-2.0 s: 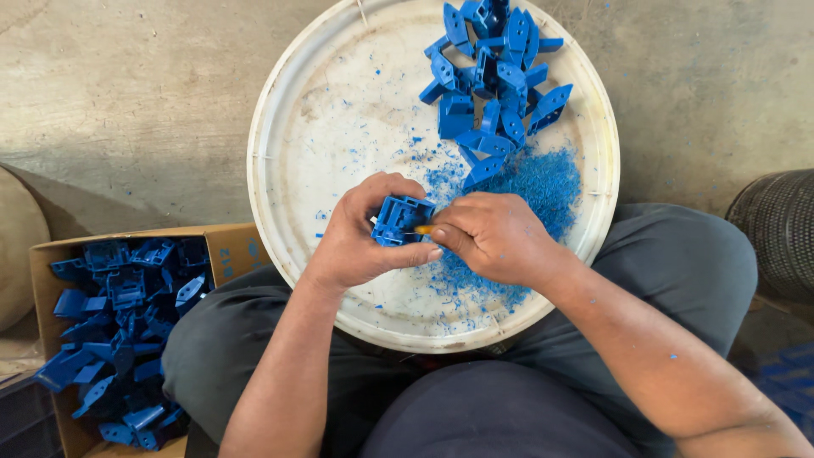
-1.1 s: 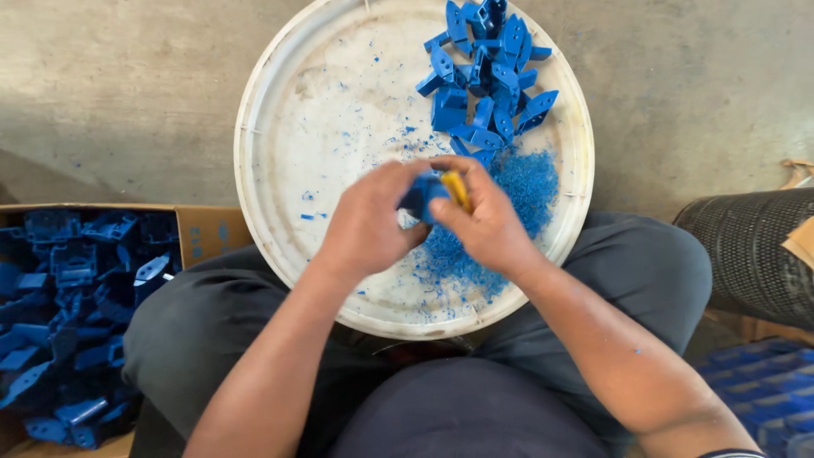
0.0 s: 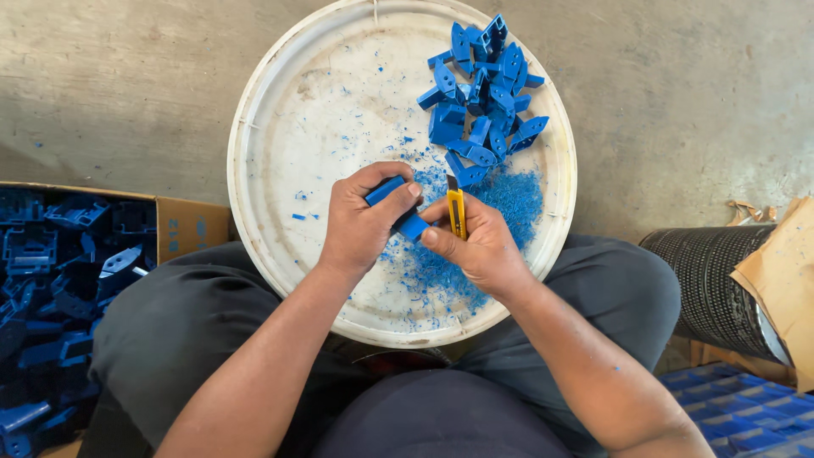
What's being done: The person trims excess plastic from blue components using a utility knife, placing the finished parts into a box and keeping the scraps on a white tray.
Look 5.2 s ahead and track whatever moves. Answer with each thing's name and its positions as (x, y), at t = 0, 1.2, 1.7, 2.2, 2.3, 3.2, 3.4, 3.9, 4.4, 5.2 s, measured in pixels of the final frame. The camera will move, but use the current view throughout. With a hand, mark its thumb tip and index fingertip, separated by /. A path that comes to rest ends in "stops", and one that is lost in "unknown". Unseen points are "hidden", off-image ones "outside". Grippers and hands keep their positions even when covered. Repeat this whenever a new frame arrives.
yellow utility knife: (457, 212) (426, 232) (486, 194) (501, 167) (497, 164) (430, 241) (429, 244) (452, 180) (447, 190) (428, 202)
blue plastic component: (398, 210) (396, 204) (258, 177) hidden hidden hidden hidden hidden hidden hidden
blue plastic component: (445, 84) (445, 84) (445, 84) (445, 84) (445, 84) (415, 80) (392, 82) (396, 187) (411, 194) (398, 206)
left hand: (416, 190)/(414, 180) (415, 181)/(401, 180) (279, 154)/(257, 149) outside outside (406, 65)/(371, 69) (379, 69)/(362, 87) (375, 182)/(376, 156) (421, 186)/(422, 177) (401, 167)/(399, 154)
right hand: (426, 237)/(428, 222) (428, 235)/(417, 238) (473, 208)/(470, 194) (493, 184)/(488, 173) (494, 180)/(486, 166) (433, 259)/(434, 248) (432, 262)/(436, 252) (457, 189)/(441, 165) (428, 199)/(424, 171) (429, 206)/(418, 189)

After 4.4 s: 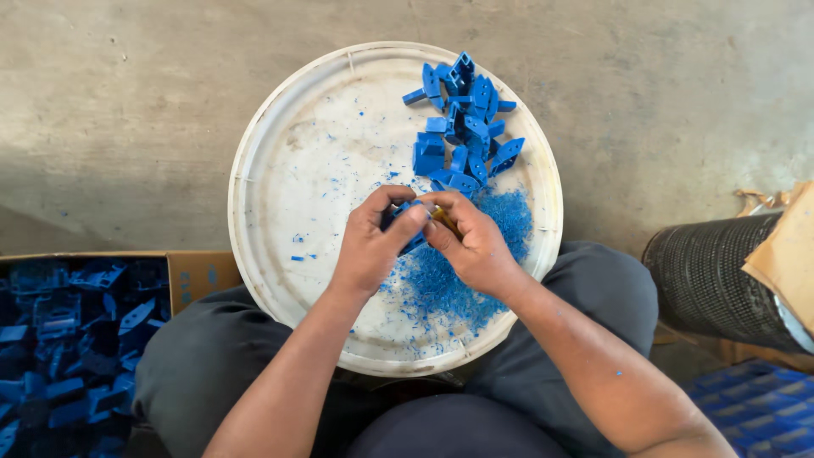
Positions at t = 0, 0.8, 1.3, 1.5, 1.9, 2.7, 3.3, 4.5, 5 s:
yellow utility knife: (441, 216) (423, 231) (429, 234) (431, 236) (429, 238) (423, 241) (419, 258) (440, 235) (428, 241)
blue plastic component: (407, 225) (397, 237) (404, 245) (404, 246) (404, 247) (406, 252) (403, 244) (422, 234) (404, 235)
left hand: (417, 216)/(417, 207) (397, 200)/(393, 189) (404, 208)/(401, 194) (403, 209)/(401, 198) (403, 210)/(398, 200) (404, 214)/(400, 203) (399, 210)/(394, 201) (419, 200)/(412, 192) (401, 202)/(393, 192)
right hand: (424, 227)/(418, 201) (425, 234)/(413, 220) (397, 288)/(422, 236) (398, 286)/(424, 238) (397, 284)/(424, 241) (392, 287)/(428, 248) (390, 280)/(425, 263) (408, 265)/(439, 236) (395, 266)/(432, 247)

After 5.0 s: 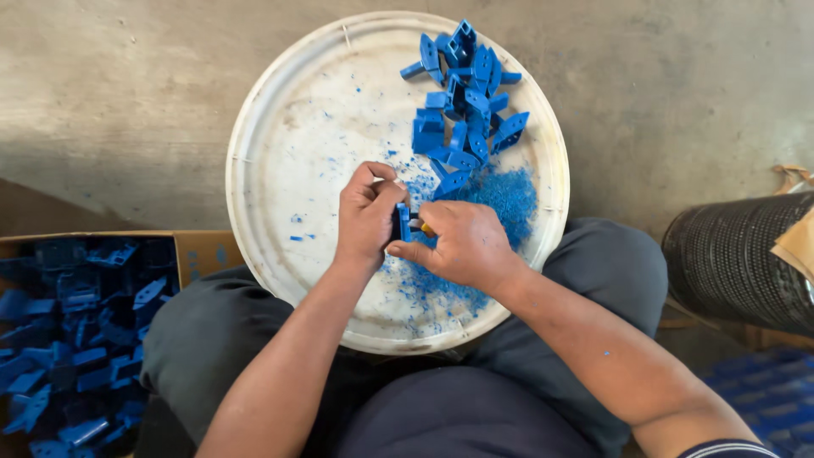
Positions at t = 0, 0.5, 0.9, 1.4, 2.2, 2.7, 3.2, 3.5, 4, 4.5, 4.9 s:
yellow utility knife: (425, 228) (427, 239) (448, 204) (442, 203) (439, 207) (440, 213) (441, 228) (447, 207) (446, 211) (442, 221) (441, 208)
blue plastic component: (401, 223) (401, 222) (410, 211) (415, 214) (416, 215) (419, 214) (418, 205) (411, 198) (416, 194) (415, 195) (411, 213)
left hand: (401, 189)/(393, 179) (399, 186)/(391, 179) (394, 175)/(412, 192) (399, 178)/(408, 193) (405, 174)/(407, 201) (406, 176)/(415, 197) (401, 169)/(406, 194) (397, 182)/(403, 190) (404, 197)/(410, 197) (398, 177)/(408, 186) (397, 173)/(403, 199)
right hand: (390, 253)/(430, 234) (392, 253)/(436, 246) (419, 209)/(445, 216) (407, 248)/(442, 206) (405, 252)/(441, 211) (403, 251)/(445, 221) (412, 236)/(447, 242) (411, 227)/(442, 211) (411, 225)/(452, 224) (411, 230)/(444, 227) (406, 264)/(437, 211)

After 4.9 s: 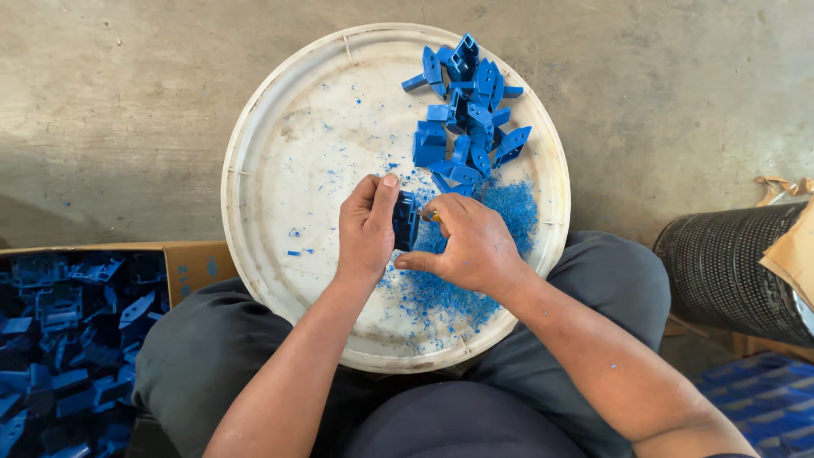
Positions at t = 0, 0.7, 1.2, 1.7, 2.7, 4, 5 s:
yellow utility knife: (435, 216) (431, 221) (430, 224) (428, 228) (423, 236) (437, 218) (444, 224)
blue plastic component: (404, 221) (406, 225) (408, 226) (406, 224) (403, 216) (404, 212) (389, 200)
left hand: (390, 179)/(396, 206) (394, 180)/(399, 207) (396, 181)/(400, 208) (393, 178)/(397, 205) (388, 173)/(395, 200) (383, 177)/(398, 189) (365, 167)/(367, 181)
right hand: (399, 273)/(431, 219) (397, 272)/(431, 221) (394, 271)/(429, 223) (393, 262)/(434, 232) (390, 259)/(430, 242) (399, 248)/(424, 212) (409, 236)/(431, 227)

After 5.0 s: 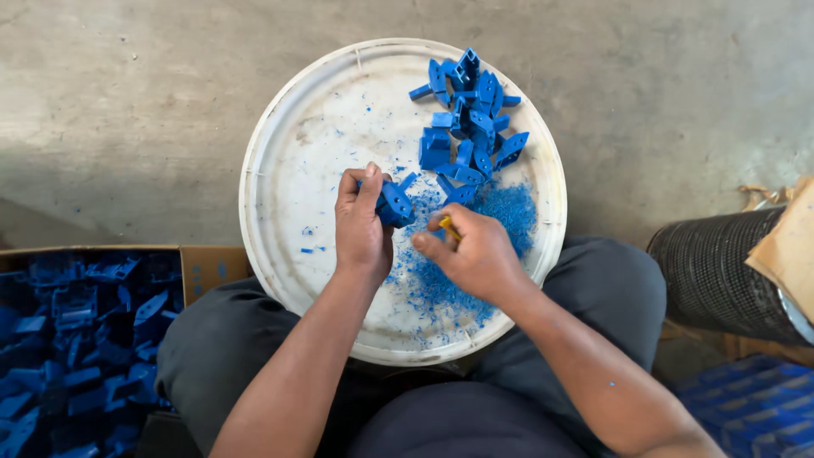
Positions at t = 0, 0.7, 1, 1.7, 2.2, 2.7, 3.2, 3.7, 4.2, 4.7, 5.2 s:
yellow utility knife: (449, 228) (437, 227) (437, 226) (431, 225) (427, 224) (432, 240) (443, 214) (433, 224) (444, 231) (432, 227) (433, 236)
blue plastic component: (394, 204) (407, 202) (406, 211) (404, 219) (405, 217) (405, 218) (412, 222) (410, 225) (407, 217) stops
left hand: (371, 170)/(373, 184) (384, 177)/(387, 189) (388, 174)/(389, 197) (394, 175)/(397, 193) (395, 174)/(399, 193) (407, 179)/(401, 203) (405, 178)/(400, 204) (404, 179)/(402, 200) (398, 179)/(401, 191) (369, 170)/(395, 195) (370, 171)/(393, 194)
right hand: (414, 239)/(435, 231) (405, 233)/(438, 237) (403, 243)/(434, 230) (399, 255)/(430, 228) (398, 251)/(429, 226) (399, 255)/(435, 249) (443, 202)/(446, 206) (425, 224)/(440, 227) (414, 247)/(428, 201) (398, 256)/(429, 228) (402, 253)/(440, 247)

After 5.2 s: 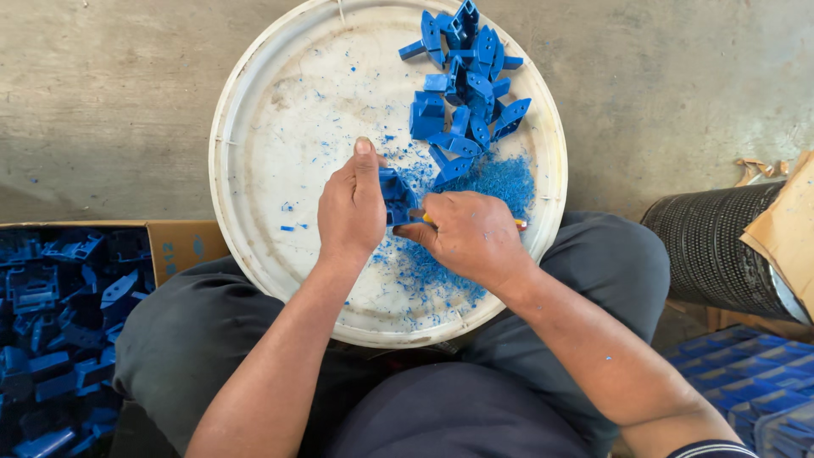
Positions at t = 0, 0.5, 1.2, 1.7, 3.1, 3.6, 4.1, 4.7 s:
yellow utility knife: (430, 218) (438, 207) (443, 199) (434, 202) (435, 192) (453, 212) (434, 191) (413, 199)
blue plastic component: (396, 197) (398, 190) (406, 209) (406, 214) (404, 208) (402, 204) (405, 209) (371, 197)
left hand: (363, 145)/(387, 171) (375, 152)/(380, 162) (392, 160)/(387, 163) (395, 163)/(387, 173) (389, 161)/(381, 170) (385, 158)/(376, 167) (391, 163)/(383, 168) (350, 158)/(357, 165)
right hand: (396, 236)/(437, 230) (402, 229)/(426, 214) (406, 250)/(427, 200) (394, 257)/(437, 213) (394, 253)/(423, 188) (392, 245)/(433, 228) (392, 251)/(429, 193) (380, 234)/(399, 169)

